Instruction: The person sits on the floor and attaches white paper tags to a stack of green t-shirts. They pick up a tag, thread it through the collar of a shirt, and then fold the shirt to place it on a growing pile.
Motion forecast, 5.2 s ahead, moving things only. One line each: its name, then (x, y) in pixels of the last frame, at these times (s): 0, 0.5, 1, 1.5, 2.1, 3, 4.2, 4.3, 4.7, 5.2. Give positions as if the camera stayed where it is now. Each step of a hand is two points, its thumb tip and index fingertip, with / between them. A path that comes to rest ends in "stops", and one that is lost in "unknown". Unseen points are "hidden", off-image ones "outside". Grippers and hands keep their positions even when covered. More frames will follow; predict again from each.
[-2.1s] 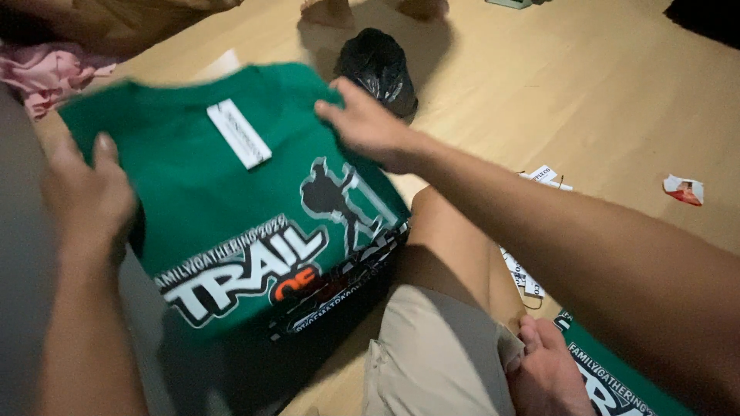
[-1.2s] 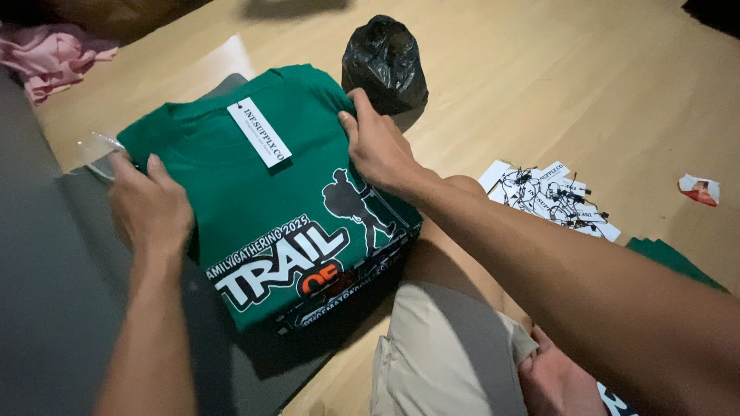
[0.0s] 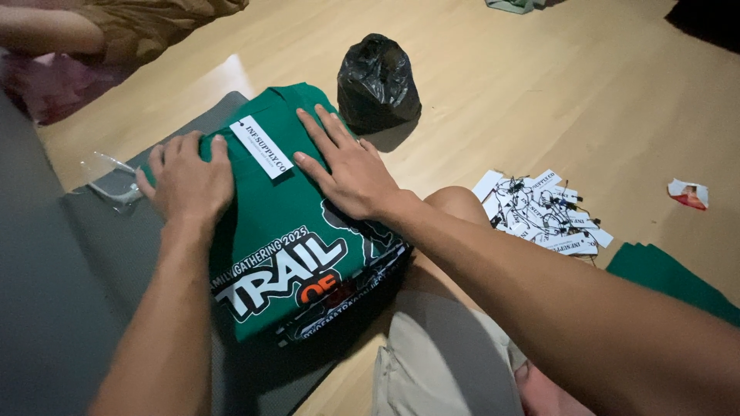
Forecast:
folded green printed t-shirt with tag: (281, 214) (277, 206) (280, 210) (365, 218) stops
white paper hang tag: hidden hidden hidden hidden hidden (546, 219) (541, 217) (538, 216) (548, 218) (713, 302)
thin black tag string: hidden hidden hidden hidden hidden (558, 263) (607, 263) (605, 262) (625, 265) outside
left hand: (218, 131)/(200, 132) (254, 120)/(222, 117) (262, 124)/(231, 120) (347, 97)/(354, 92) (516, 245)/(515, 227) (554, 233)/(537, 215) (549, 232)/(534, 214) (549, 232)/(533, 215) (554, 235)/(538, 214) (721, 320)/(724, 281)
right hand: (295, 155)/(298, 109) (303, 162)/(315, 112) (303, 161)/(311, 114) (420, 164)/(414, 160) (577, 278)/(569, 268) (561, 268)/(563, 266) (631, 257)/(631, 255) (622, 260)/(625, 255) (649, 267)/(648, 259) outside

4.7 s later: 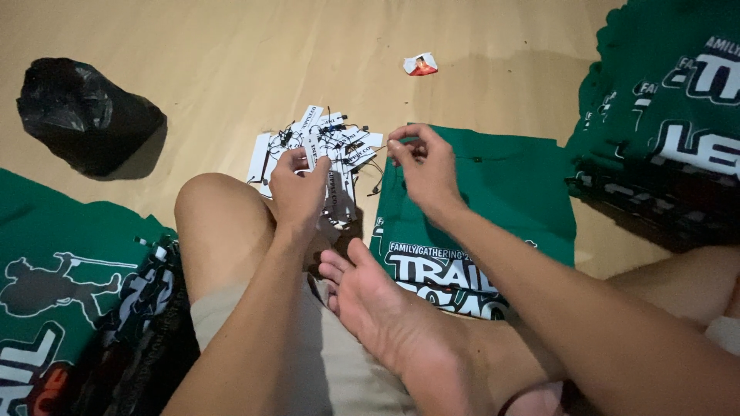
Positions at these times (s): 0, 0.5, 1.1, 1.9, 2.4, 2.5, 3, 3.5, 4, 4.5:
white paper hang tag: (312, 148) (445, 141) (471, 164) (470, 171) (470, 176) (469, 175) (469, 168) (454, 165) (477, 184) (471, 177)
thin black tag string: (377, 151) (474, 150) (490, 172) (486, 181) (491, 181) (490, 181) (486, 187) (484, 174) (502, 182) (521, 178)
left hand: (323, 160)/(306, 150) (453, 151)/(445, 119) (496, 176)/(486, 169) (479, 185)/(482, 173) (478, 182)/(484, 178) (477, 180)/(483, 178) (489, 173)/(487, 170) (469, 168)/(468, 162) (490, 188)/(494, 180) (482, 183)/(487, 175)
right hand: (391, 142)/(388, 136) (486, 152)/(480, 135) (497, 177)/(495, 166) (495, 184)/(491, 175) (500, 184)/(492, 176) (500, 184)/(492, 175) (487, 194)/(488, 181) (545, 185)/(548, 163) (514, 188)/(506, 170) (552, 189)/(548, 166)

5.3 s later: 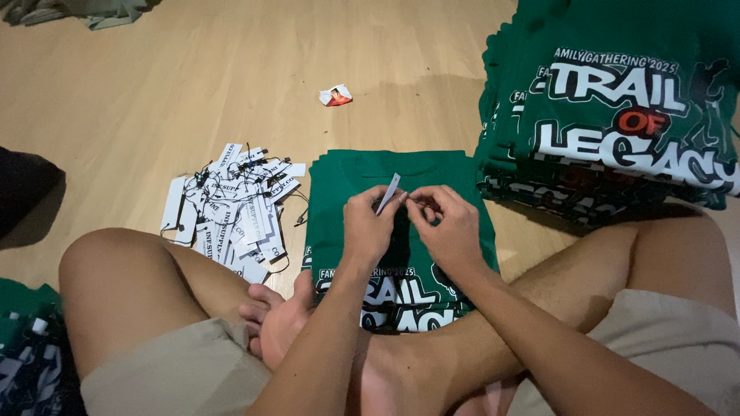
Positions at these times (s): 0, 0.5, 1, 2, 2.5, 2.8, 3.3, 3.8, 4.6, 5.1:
white paper hang tag: (388, 194) (402, 195) (411, 194) (406, 202) (410, 213) (434, 206) (466, 209) (466, 219) stops
thin black tag string: (408, 196) (417, 196) (417, 196) (414, 192) (411, 188) (408, 179) (413, 193) (408, 195) (403, 195) (406, 182)
left hand: (403, 195)/(404, 193) (391, 190)/(398, 182) (415, 195)/(417, 186) (409, 196)/(407, 186) (400, 187)/(402, 179) (367, 170)/(366, 166) (358, 175)/(358, 171) (407, 191)/(408, 186) (399, 191)/(399, 194) (394, 174)/(395, 172)
right hand: (412, 203)/(414, 198) (423, 195)/(425, 194) (421, 199)/(422, 198) (423, 193)/(413, 196) (425, 193)/(426, 192) (453, 186)/(455, 185) (462, 204)/(469, 192) (408, 207)/(402, 180) (407, 201)/(406, 197) (415, 185)/(415, 181)

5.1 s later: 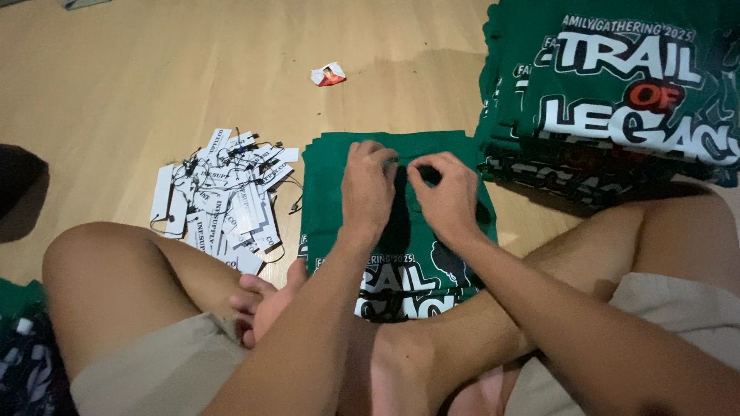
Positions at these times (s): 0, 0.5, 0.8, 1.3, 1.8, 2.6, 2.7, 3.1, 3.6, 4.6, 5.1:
right hand: (413, 168)/(413, 164) (407, 162)/(407, 161) (404, 162)/(403, 160) stops

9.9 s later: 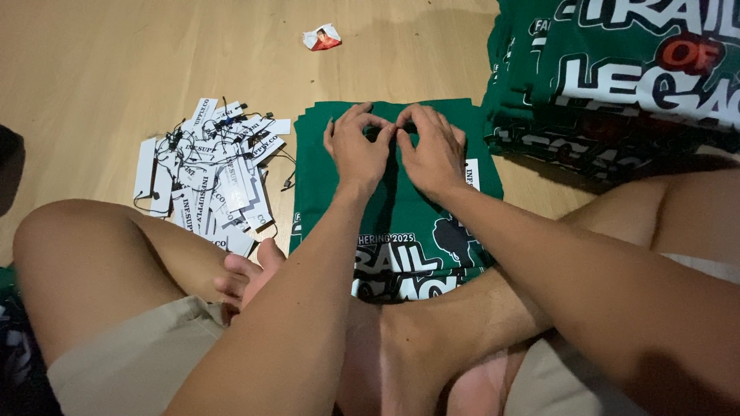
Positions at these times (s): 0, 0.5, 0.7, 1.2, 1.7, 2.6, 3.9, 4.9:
white paper hang tag: (472, 174) (472, 174) (472, 174) (472, 174) (472, 174) (459, 172) (419, 163) (396, 143)
thin black tag string: (395, 127) (393, 125) (394, 127) (398, 129) (413, 141) (414, 149) (390, 132) (385, 150)
left hand: (390, 126)/(390, 125) (383, 121)/(386, 122) (384, 120)/(385, 123) (389, 125)/(388, 125) (381, 119)/(384, 124) (392, 146)/(389, 149) (366, 125)/(371, 129) (373, 123)/(376, 134)
right hand: (402, 133)/(398, 127) (400, 130)/(400, 125) (399, 132)/(398, 124) (401, 135)/(398, 128) (407, 118)/(405, 116) (426, 159)/(445, 138) (420, 171)/(433, 160) (398, 167)/(394, 160)

